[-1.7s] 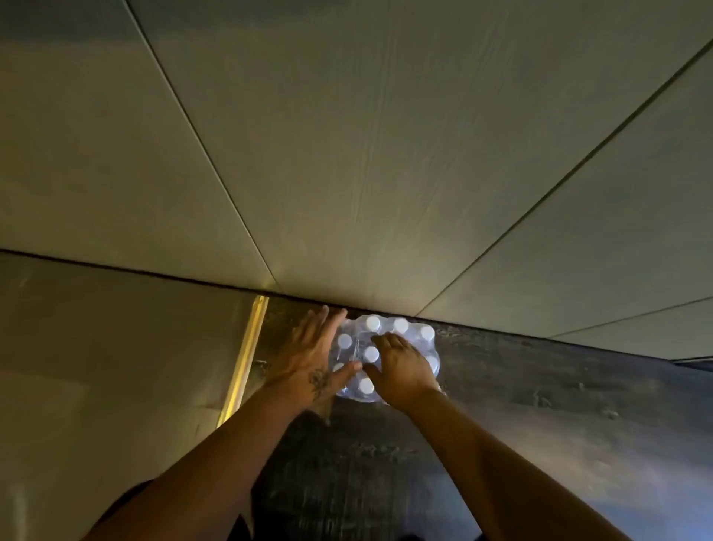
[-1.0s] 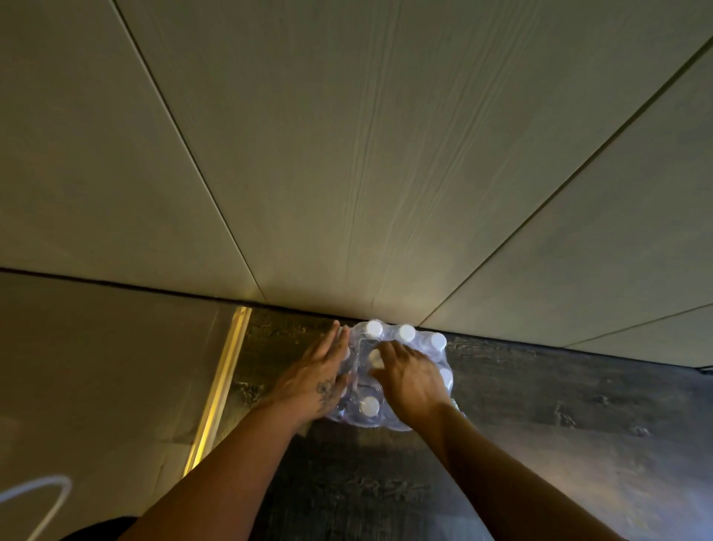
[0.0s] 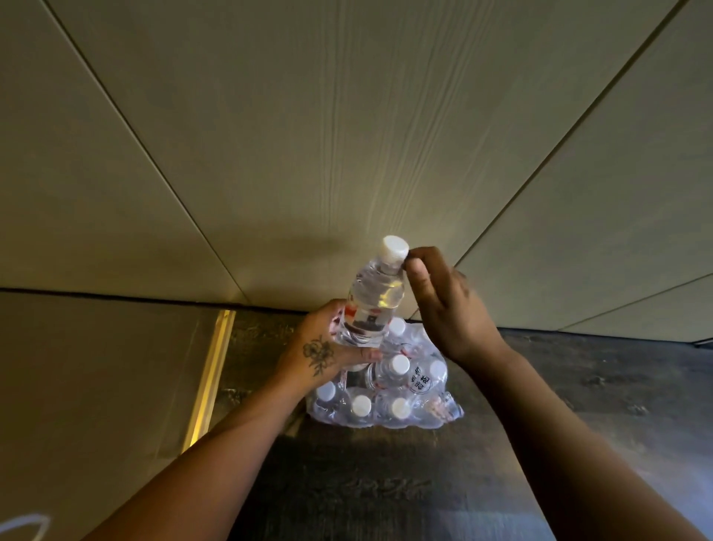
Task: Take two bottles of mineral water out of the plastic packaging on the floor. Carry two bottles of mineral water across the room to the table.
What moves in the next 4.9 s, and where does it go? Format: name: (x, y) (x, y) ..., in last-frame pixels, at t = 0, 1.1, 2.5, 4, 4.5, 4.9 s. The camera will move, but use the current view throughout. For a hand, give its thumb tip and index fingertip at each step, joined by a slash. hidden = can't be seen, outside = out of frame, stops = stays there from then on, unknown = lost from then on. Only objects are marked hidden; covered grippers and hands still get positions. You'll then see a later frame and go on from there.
clear water bottle with red and white label: (373, 299) (358, 290) (349, 289) hidden hidden hidden
clear water bottle with red and white label: (396, 371) (433, 310) (413, 305) hidden hidden hidden
left hand: (383, 353)/(367, 314) (373, 341)/(351, 303) (374, 338)/(347, 295) unknown
right hand: (412, 260)/(406, 271) (436, 286)/(453, 270) (386, 341)/(402, 300) unknown

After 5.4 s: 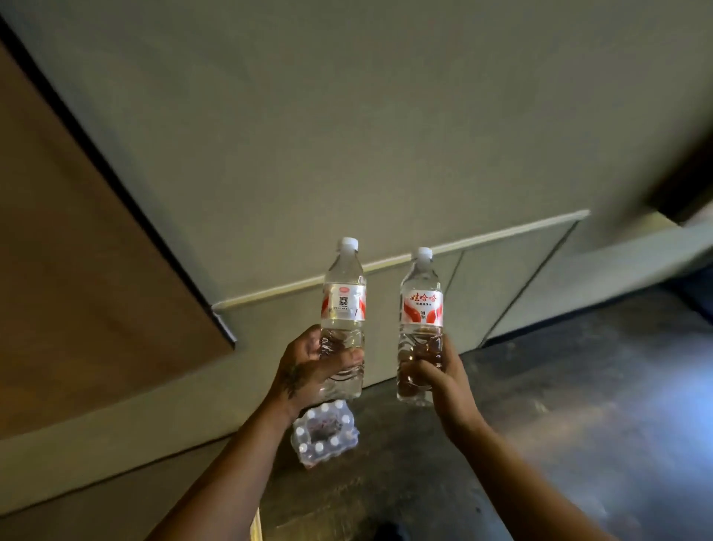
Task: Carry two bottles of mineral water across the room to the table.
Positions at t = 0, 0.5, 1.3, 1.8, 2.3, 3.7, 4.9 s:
clear water bottle with red and white label: (343, 319) (490, 393) outside outside outside outside outside
clear water bottle with red and white label: (420, 327) (586, 474) outside outside outside outside outside
left hand: (363, 352)/(347, 326) (489, 443)/(487, 399) outside outside outside outside outside
right hand: (408, 363)/(414, 334) (530, 495)/(566, 468) outside outside outside outside outside

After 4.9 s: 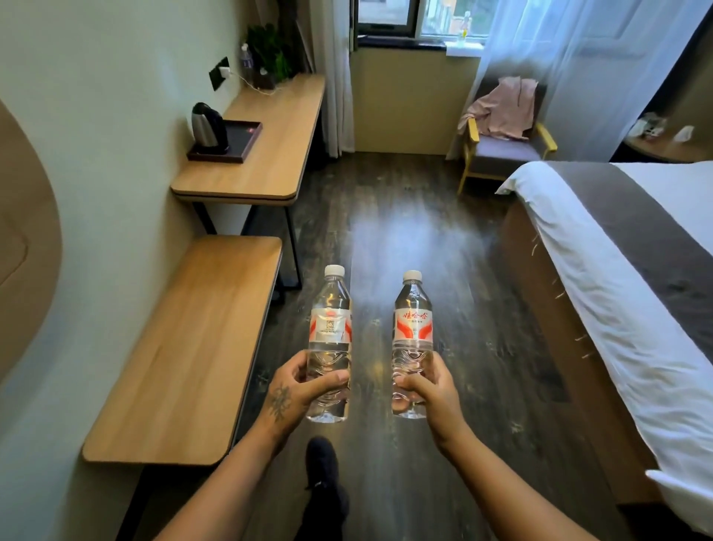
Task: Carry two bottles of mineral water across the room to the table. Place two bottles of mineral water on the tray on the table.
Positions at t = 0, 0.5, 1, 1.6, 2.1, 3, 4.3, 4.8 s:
clear water bottle with red and white label: (330, 344) (317, 214) (331, 153) (335, 108) (329, 79) (340, 54) (289, 52) (273, 65)
clear water bottle with red and white label: (412, 344) (374, 217) (376, 159) (377, 115) (367, 89) (371, 65) (302, 53) (276, 62)
left hand: (346, 378)/(336, 357) (324, 226)/(321, 227) (338, 159)/(334, 166) (343, 114)/(340, 117) (333, 80)/(332, 90) (345, 53)/(341, 64) (301, 52)/(293, 60) (285, 62)/(277, 71)
right hand: (399, 379)/(405, 353) (362, 234)/(371, 229) (368, 168)/(373, 169) (372, 120)/(374, 126) (361, 93)/(364, 100) (367, 66)/(369, 75) (310, 57)/(303, 58) (288, 62)/(278, 70)

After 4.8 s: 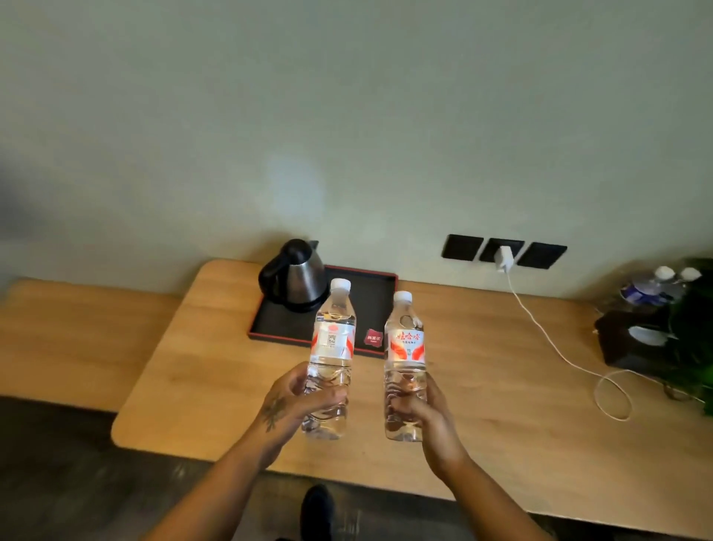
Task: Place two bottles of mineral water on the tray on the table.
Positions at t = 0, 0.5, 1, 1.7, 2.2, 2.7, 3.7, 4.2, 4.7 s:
clear water bottle with red and white label: (331, 359) (328, 302) (352, 275) (359, 281) (364, 271) (365, 267) (365, 252) stops
clear water bottle with red and white label: (404, 366) (384, 319) (385, 278) (386, 280) (389, 268) (389, 269) (385, 256) stops
left hand: (343, 394)/(339, 373) (336, 331)/(332, 312) (360, 298)/(355, 275) (365, 298)/(362, 277) (371, 289)/(362, 265) (373, 283)/(357, 258) (375, 242)/(369, 234) (371, 251)/(368, 241) (374, 252)/(367, 243)
right hand: (398, 406)/(397, 376) (374, 350)/(378, 333) (373, 302)/(383, 278) (375, 295)/(383, 267) (377, 288)/(389, 253) (377, 288)/(393, 256) (390, 247)/(389, 236) stops

